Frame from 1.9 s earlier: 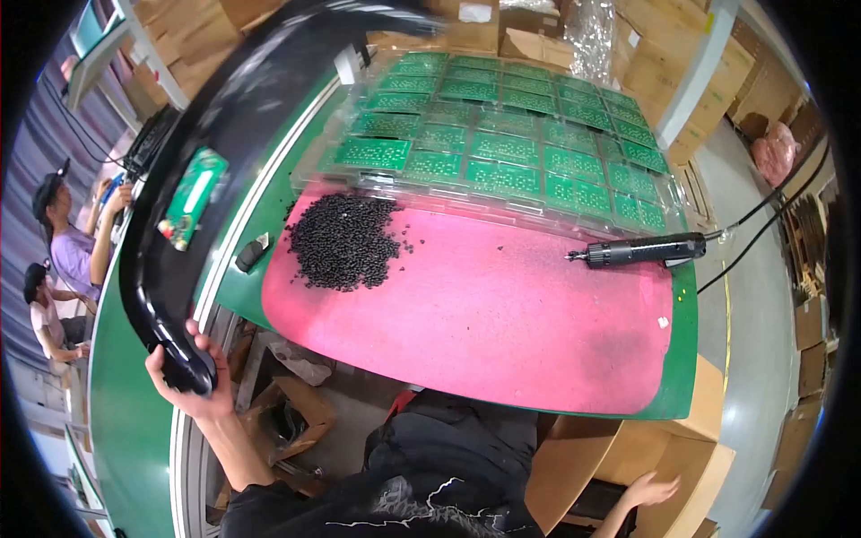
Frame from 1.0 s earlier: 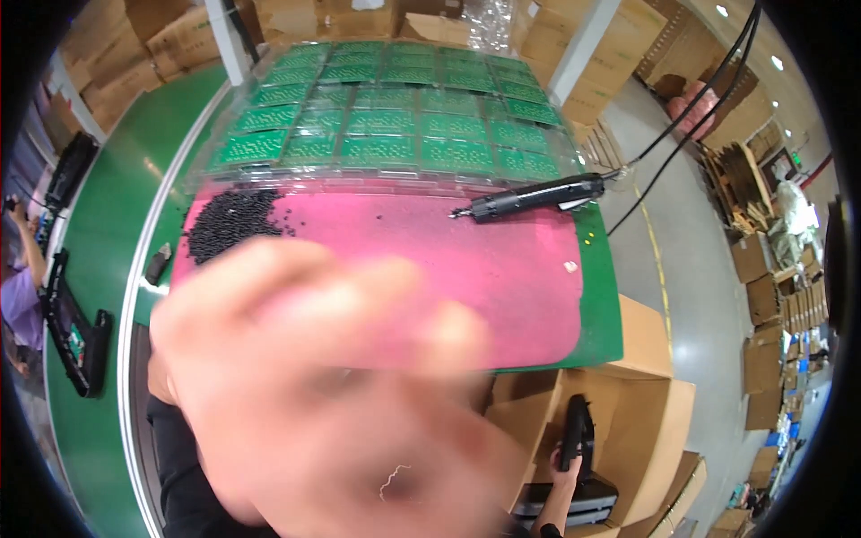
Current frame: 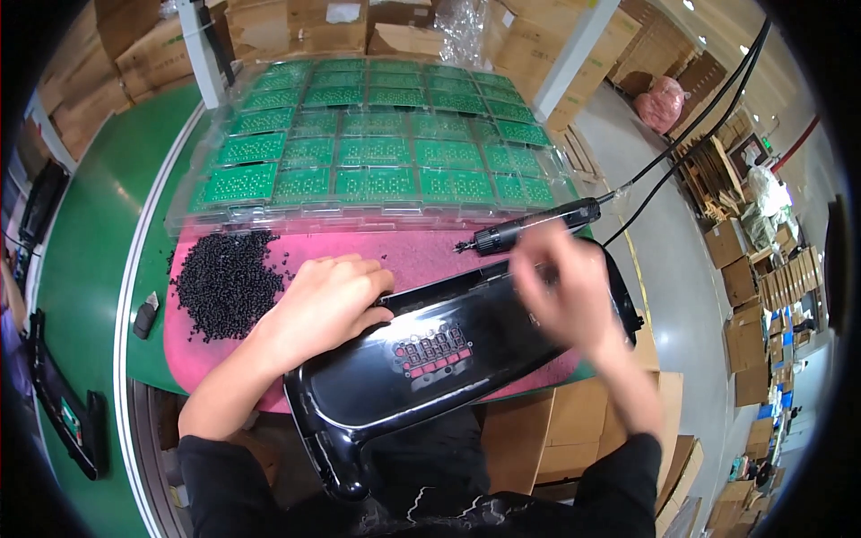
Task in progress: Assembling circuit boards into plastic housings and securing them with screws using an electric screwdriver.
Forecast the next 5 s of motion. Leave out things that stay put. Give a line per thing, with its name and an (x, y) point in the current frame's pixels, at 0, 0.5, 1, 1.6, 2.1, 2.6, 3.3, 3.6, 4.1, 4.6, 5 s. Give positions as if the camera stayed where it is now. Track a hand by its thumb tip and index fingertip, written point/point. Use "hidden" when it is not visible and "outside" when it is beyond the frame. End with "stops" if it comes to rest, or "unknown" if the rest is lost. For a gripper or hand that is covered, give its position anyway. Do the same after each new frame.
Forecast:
black plastic housing: (451, 350) (436, 327) stops
green circuit board: (522, 133) (515, 129) (475, 158) (429, 328) (418, 314) (418, 311) (415, 310) (416, 314) (415, 316) (421, 310) (429, 346)
left hand: (380, 323)/(380, 293) (361, 280)/(364, 262) (387, 278)/(370, 196) (378, 368)/(407, 294) (367, 359)/(369, 302) (375, 354)/(374, 299) (372, 337)/(367, 277) (371, 350)/(379, 279) (377, 349)/(372, 297) (391, 285)/(356, 332) (379, 383)/(393, 325)
right hand: (521, 264)/(526, 243) (539, 150)/(513, 114) (463, 189)/(515, 87) (501, 325)/(494, 320) (475, 347)/(471, 296) (476, 343)/(465, 291) (405, 375)/(399, 338) (417, 351)/(414, 297) (464, 332)/(452, 278) (474, 274)/(485, 312) (484, 377)/(486, 322)

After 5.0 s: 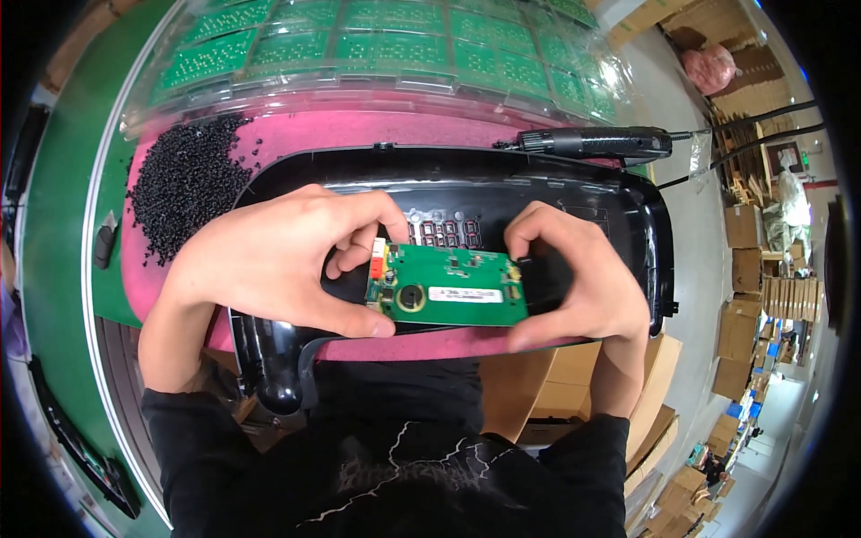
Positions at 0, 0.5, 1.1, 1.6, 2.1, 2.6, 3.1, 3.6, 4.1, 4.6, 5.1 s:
green circuit board: (448, 285) (436, 236) stops
black electric screwdriver: (592, 143) (592, 143) (592, 143) (592, 143) (592, 143) (605, 147) (618, 87) (597, 206) (620, 247) (611, 260) (645, 222)
left hand: (372, 327)/(397, 244) (369, 278)/(386, 196) (369, 281)/(386, 195) (371, 280)/(388, 194) (373, 284)/(390, 193) (235, 164)/(231, 141) (242, 148)/(243, 137) (400, 215)/(406, 195) (395, 211)/(401, 199) (394, 220)/(407, 211) (357, 205)/(385, 190)
right hand: (509, 326)/(523, 254) (486, 273)/(504, 208) (484, 274)/(501, 206) (485, 274)/(502, 206) (490, 276)/(505, 197) (660, 140)/(656, 128) (644, 55)/(618, 31) (719, 189)/(686, 135) (746, 306)/(743, 229) (714, 352)/(735, 251) (709, 217)/(682, 150)

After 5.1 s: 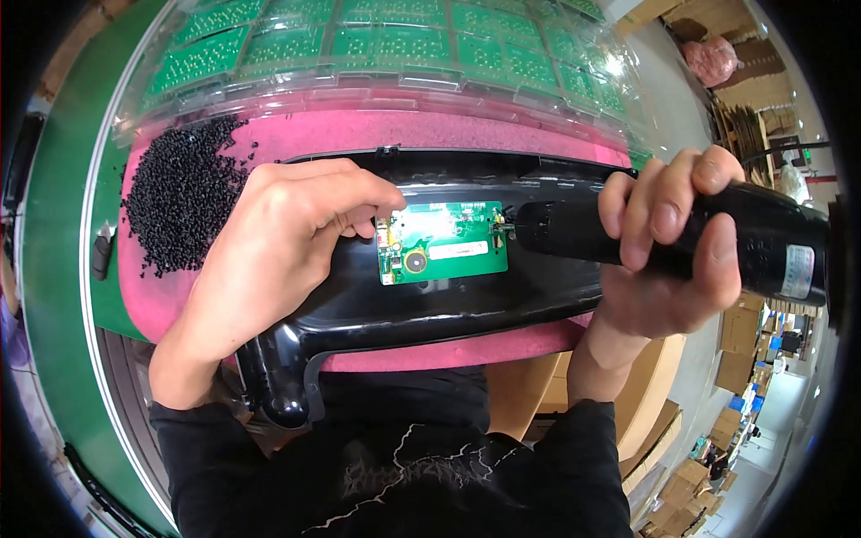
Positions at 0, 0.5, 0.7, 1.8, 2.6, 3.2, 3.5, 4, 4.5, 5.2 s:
black electric screwdriver: (666, 235) (648, 215) (645, 206) (604, 275) (568, 250) (509, 146) (524, 93) (614, 245) (591, 282) (476, 359)
left hand: (359, 211)/(389, 196) (349, 238)/(388, 221) (339, 247)/(391, 230) (410, 266)/(405, 239) (356, 196)/(360, 176) (341, 224)/(362, 177) (361, 224)/(369, 199) (406, 242)/(406, 188) (346, 288)/(356, 249) (348, 251)/(353, 232)
right hand: (735, 238)/(709, 163) (691, 193)/(663, 132) (685, 187)/(657, 130) (734, 324)/(718, 236) (617, 305)/(641, 172) (373, 185)/(403, 88) (395, 156)/(406, 86) (764, 278)/(748, 212) (606, 321)/(596, 198) (365, 412)/(429, 270)

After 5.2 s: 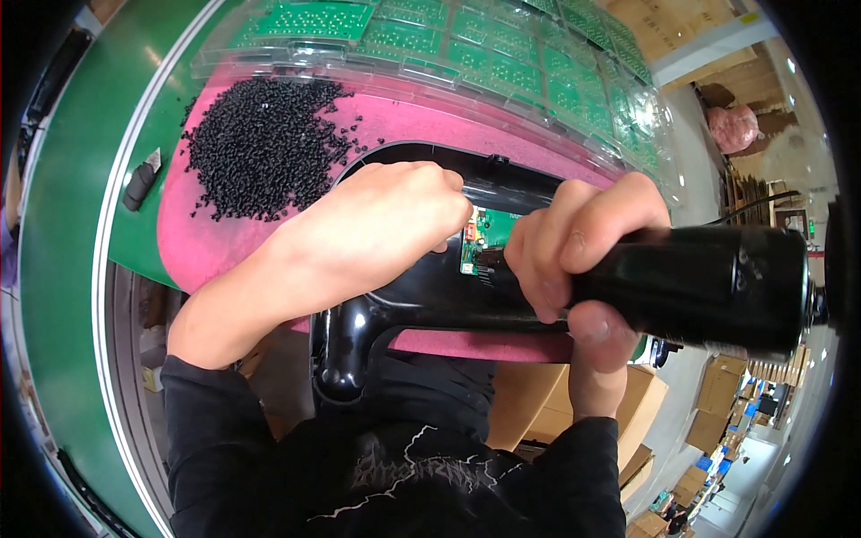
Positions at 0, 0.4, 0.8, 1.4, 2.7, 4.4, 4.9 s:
black plastic housing: (498, 253) (498, 253) (498, 253) (498, 253) (498, 253) (36, 230) (36, 313)
green circuit board: (498, 242) (498, 242) (498, 242) (498, 242) (498, 242) (42, 240) (39, 324)
black electric screwdriver: (659, 280) (655, 287) (672, 291) (711, 298) (678, 243) (650, 200) (650, 200)
black plastic housing: hidden hidden hidden hidden hidden (563, 415) (664, 403)
left hand: (434, 239)/(442, 223) (442, 230)/(444, 217) (500, 271)/(503, 226) (508, 315)/(514, 198) (502, 206)/(557, 136) (48, 237)/(47, 224) (556, 476)/(600, 418)
right hand: (567, 334)/(591, 246) (653, 318)/(648, 256) (757, 320)/(750, 275) (749, 326)/(739, 275) (729, 240)/(700, 193) (574, 420)/(570, 419) (649, 491)/(704, 434)

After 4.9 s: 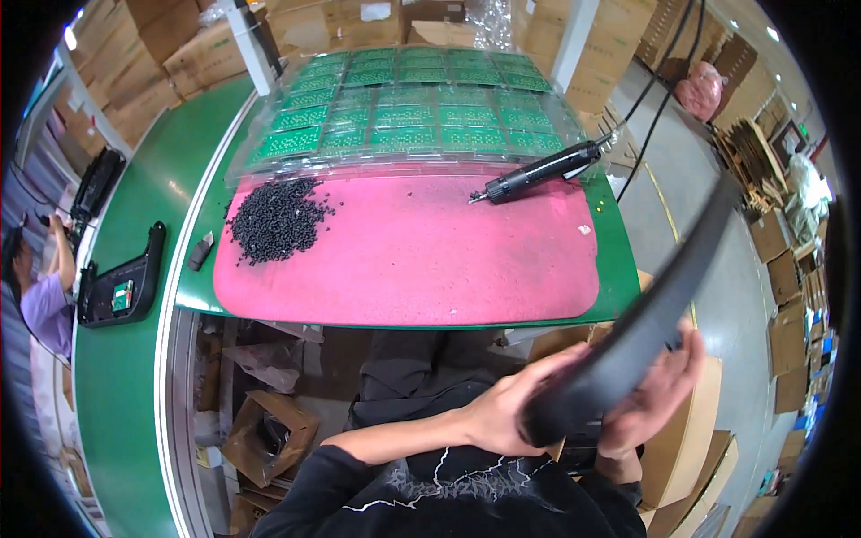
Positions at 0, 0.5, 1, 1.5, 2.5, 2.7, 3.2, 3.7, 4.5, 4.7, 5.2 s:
black plastic housing: (639, 330) (472, 272) (477, 276) (467, 272) (459, 273) stops
green circuit board: hidden hidden hidden hidden (364, 98) (423, 152) (445, 241) (440, 258) (438, 248) (437, 246) (431, 246)
left hand: (543, 436)/(557, 356) (323, 295)/(312, 262) (373, 239)/(392, 223) (394, 223)/(397, 209) (402, 226)/(405, 151) (394, 257)/(424, 170) (397, 288)/(419, 217) (389, 292)/(405, 244) (392, 286)/(400, 239) (396, 284)/(404, 236) (340, 197)/(338, 188)
right hand: (633, 409)/(689, 331) (522, 306)/(523, 292) (432, 197)/(434, 190) (464, 174)/(468, 171) (387, 86)/(375, 76) (440, 145)/(427, 139) (489, 266)/(493, 234) (493, 300)/(491, 245) (489, 279)/(483, 235) (493, 277)/(487, 234) (590, 173)/(595, 141)

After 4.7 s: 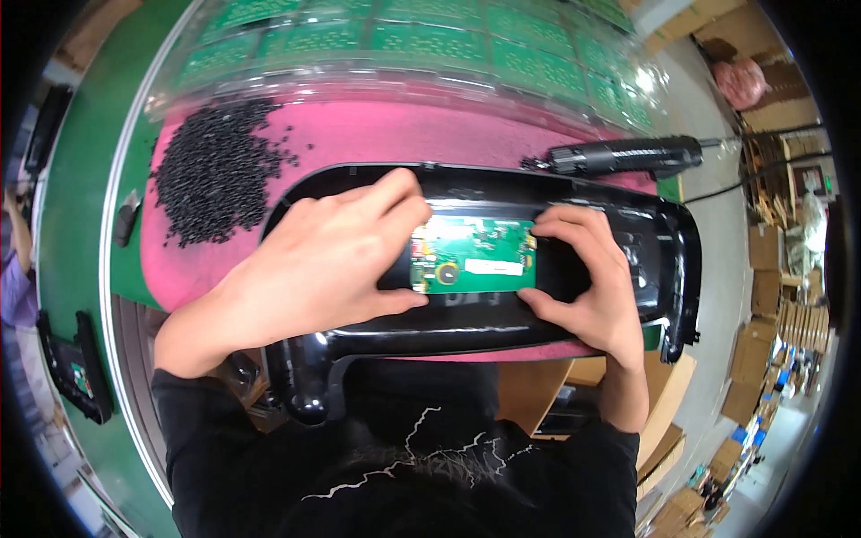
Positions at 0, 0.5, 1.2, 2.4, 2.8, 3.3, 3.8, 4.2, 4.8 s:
black electric screwdriver: (623, 156) (624, 158) (680, 154) (678, 227) (670, 228) (653, 208) (632, 280) (618, 295) (627, 305)
left hand: (399, 293)/(418, 220) (311, 139)/(309, 121) (412, 205)/(404, 193) (400, 290)/(425, 216) (397, 290)/(421, 218) (396, 286)/(417, 219) (438, 305)/(456, 252) (432, 285)/(427, 262) (439, 292)/(430, 258)
right hand: (535, 290)/(544, 234) (679, 176)/(695, 138) (803, 193)/(734, 77) (788, 314)/(688, 182) (779, 327)/(678, 180) (733, 261)/(606, 142) (787, 322)/(740, 252) (771, 357)/(731, 270) (750, 413)/(750, 301)

